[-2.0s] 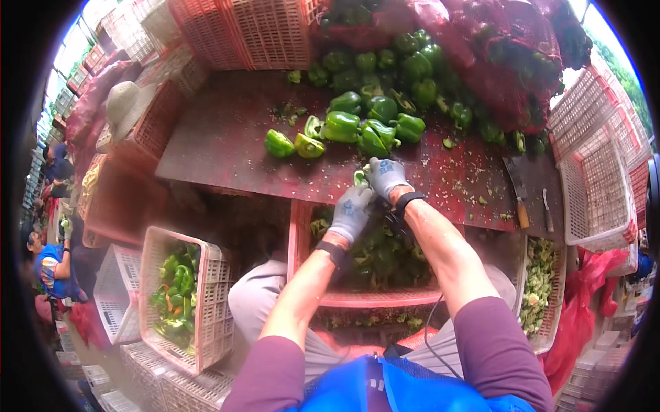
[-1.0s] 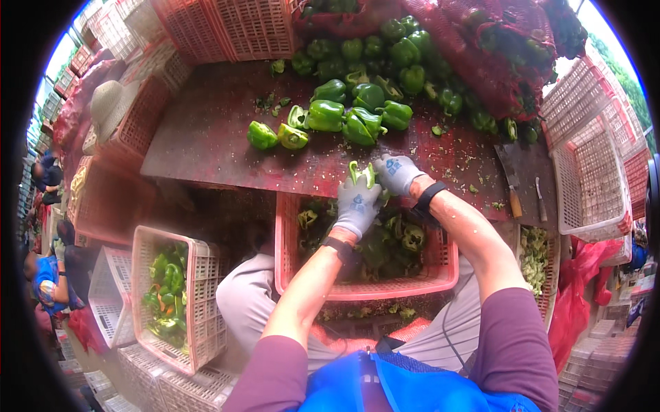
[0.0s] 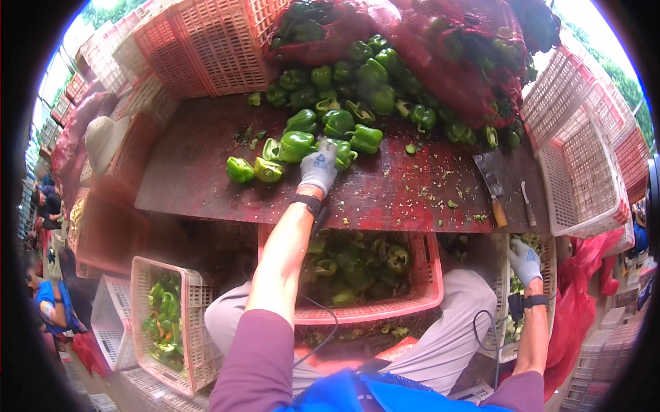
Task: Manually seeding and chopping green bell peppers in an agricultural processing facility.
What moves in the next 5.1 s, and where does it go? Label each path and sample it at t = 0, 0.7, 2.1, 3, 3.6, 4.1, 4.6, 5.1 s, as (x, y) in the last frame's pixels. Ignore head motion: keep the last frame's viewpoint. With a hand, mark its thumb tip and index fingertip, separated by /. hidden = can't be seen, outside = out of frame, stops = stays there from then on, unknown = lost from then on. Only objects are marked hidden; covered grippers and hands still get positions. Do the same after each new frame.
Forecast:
split green bell pepper: (341, 154) (334, 193) (359, 262) (360, 261) (365, 259) (357, 240) hidden hidden
large green pepper half: (296, 146) (296, 146) (296, 146) (296, 146) (296, 146) (296, 146) (296, 146) (331, 164)
green pepper half: hidden (323, 152) (323, 152) (323, 152) (323, 152) (323, 152) (323, 152) (360, 180)
left hand: (329, 169)/(330, 153) (328, 225)/(327, 222) (367, 257)/(364, 247) (351, 247)/(349, 249) (356, 247)/(356, 246) (357, 236)/(356, 239) (357, 240)/(342, 217) (347, 196)/(347, 182)
right hand: (509, 254)/(514, 243) (354, 194)/(344, 176) (365, 260)/(367, 249) (355, 257)/(359, 244) (371, 248)/(369, 236) (368, 252)/(367, 240) (513, 257)/(521, 242) (456, 236)/(454, 222)

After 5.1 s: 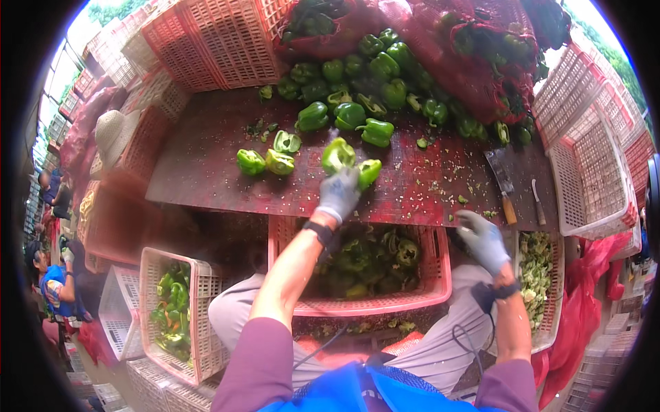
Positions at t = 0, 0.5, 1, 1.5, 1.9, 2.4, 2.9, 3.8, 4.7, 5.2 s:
large green pepper half: (337, 157) (354, 170) (352, 176) (352, 176) (344, 172) (351, 172) (355, 228) hidden hidden hidden
green pepper half: (367, 173) (381, 188) (385, 209) (379, 234) hidden hidden hidden hidden hidden hidden
yellowish green pepper half: (279, 162) (279, 162) (279, 162) (279, 162) (279, 162) (279, 162) (279, 162) (287, 164) (361, 196) (361, 185)
left hand: (353, 189)/(354, 174) (351, 191)/(356, 173) (379, 201)/(383, 199) (369, 225)/(370, 214) (328, 172)/(324, 165) (330, 203)/(332, 197) (357, 216)/(360, 208) (281, 172)/(283, 157) (358, 207)/(363, 188) (359, 201)/(360, 186)
right hand: (463, 230)/(461, 216) (374, 209)/(378, 189) (390, 234)/(383, 215) (382, 225)/(382, 213) (420, 216)/(418, 205) (350, 189)/(349, 180) (352, 253)/(352, 245) (508, 251)/(511, 239) (370, 208)/(367, 188) (366, 188)/(369, 178)

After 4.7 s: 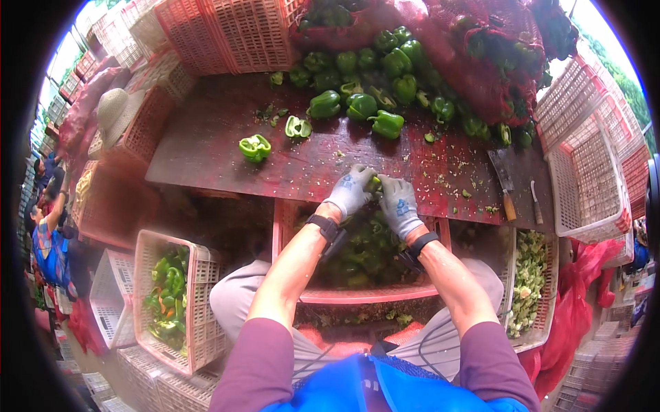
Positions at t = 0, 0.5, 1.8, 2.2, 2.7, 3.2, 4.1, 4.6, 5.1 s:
yellowish green pepper half: (373, 184) (373, 173) (280, 256) (319, 304) (317, 289) (354, 316) (398, 302) (106, 259) hidden
left hand: (369, 196)/(374, 178) (369, 190)/(371, 175) (248, 247)/(239, 228) (310, 272)/(319, 280) (309, 270)/(321, 278) (347, 287)/(361, 279) (313, 255)/(318, 250) (311, 263)/(317, 258) (244, 200)/(248, 197)
right hand: (379, 198)/(379, 178) (377, 178)/(380, 169) (310, 249)/(301, 235) (320, 299)/(323, 289) (347, 309)/(342, 294) (354, 304)/(349, 296) (406, 278)/(402, 252) (116, 259)/(110, 226) (229, 217)/(223, 199)

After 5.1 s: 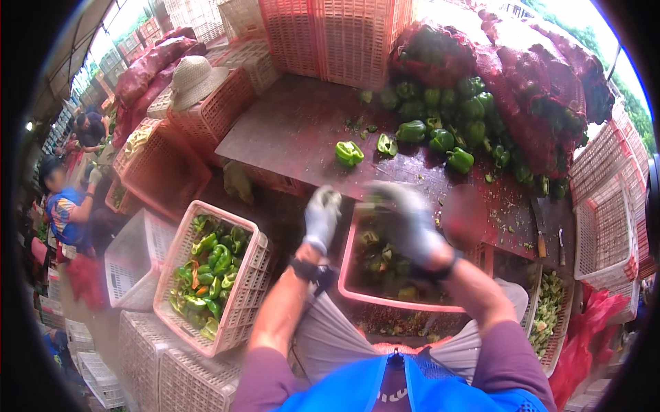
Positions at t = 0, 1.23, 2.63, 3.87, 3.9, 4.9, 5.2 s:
green pepper half: (349, 153) (394, 186) (414, 201) hidden hidden hidden hidden
pale green pepper half: (387, 145) (387, 145) (387, 145) (436, 236) (433, 242) hidden hidden
whole green bell pepper: (460, 161) (460, 161) (460, 161) (460, 161) (460, 161) (442, 214) (426, 219)
whole green bell pepper: (474, 132) (474, 132) (474, 132) (473, 130) (471, 131) (462, 180) (462, 180)
left hand: (333, 197)/(332, 195) (391, 189)/(383, 186) (419, 200)/(409, 200) (419, 245)/(419, 241) (418, 249)/(417, 246) (437, 209)/(439, 204) (415, 206)/(424, 209)
right hand: (339, 205)/(337, 188) (401, 194)/(403, 188) (427, 186)/(429, 183) (468, 138)/(484, 127) (464, 132)/(483, 124) (434, 217)/(438, 196) (421, 211)/(429, 200)

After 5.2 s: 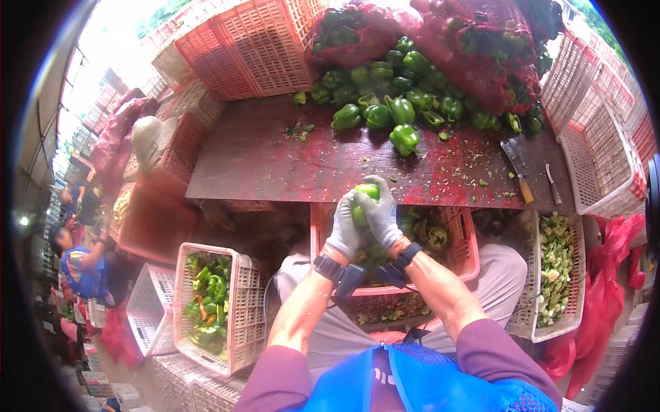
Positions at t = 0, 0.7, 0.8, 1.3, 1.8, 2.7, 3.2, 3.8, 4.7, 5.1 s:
whole green bell pepper: (365, 203) (361, 225) (362, 226) (357, 216) (360, 229) (365, 232) (384, 237) hidden hidden hidden
whole green bell pepper: (404, 139) (404, 139) (404, 139) (404, 139) (404, 139) (404, 139) (404, 139) (399, 149) (362, 212) (359, 229)
left hand: (351, 193)/(366, 192) (355, 232)/(351, 217) (357, 231)/(355, 215) (347, 222)/(338, 214) (358, 226)/(362, 221) (364, 227)/(360, 231) (376, 229)/(379, 233) (391, 163)/(365, 146) (364, 219)/(355, 199) (344, 216)/(345, 205)
right hand: (356, 196)/(365, 183) (359, 201)/(364, 192) (365, 196)/(372, 190) (371, 212)/(378, 203) (365, 233)/(367, 225) (365, 238)/(369, 230) (381, 238)/(378, 234) (501, 214)/(500, 207) (365, 195)/(362, 195) (379, 195)/(368, 205)

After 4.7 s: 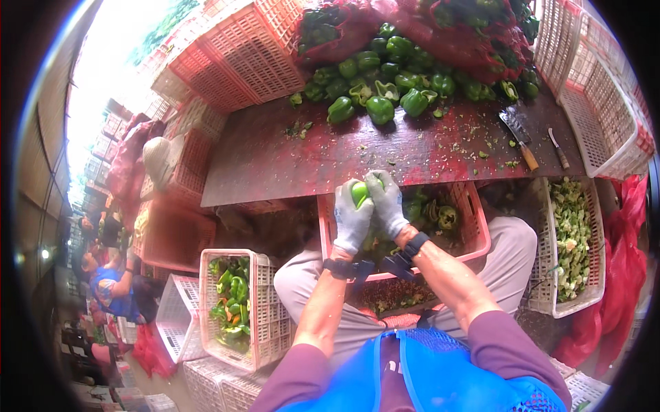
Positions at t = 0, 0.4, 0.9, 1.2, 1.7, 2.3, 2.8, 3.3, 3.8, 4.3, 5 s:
whole green bell pepper: (360, 194) (361, 211) (383, 201) (374, 207) (395, 206) hidden hidden hidden hidden hidden hidden
whole green bell pepper: (379, 110) (379, 110) (379, 110) (379, 110) (379, 110) (379, 110) (376, 106) (348, 179) (360, 209) (385, 214) (368, 214)
left hand: (369, 202)/(358, 184) (349, 202)/(350, 191) (364, 207)/(363, 204) (379, 215)/(388, 215) (393, 198)/(388, 178) (417, 185)/(423, 181) (359, 205)/(364, 204) (365, 187)/(340, 174) (347, 203)/(370, 195) (347, 215)/(366, 202) (361, 216)/(358, 205)
right hand: (367, 179)/(365, 180) (383, 179)/(373, 189) (392, 176)/(388, 176) (374, 191)/(374, 186) (384, 188)/(389, 190) (433, 188)/(437, 177) (375, 125)/(376, 96) (356, 171)/(362, 167) (361, 216)/(358, 190) (412, 174)/(392, 186) (384, 217)/(392, 195)

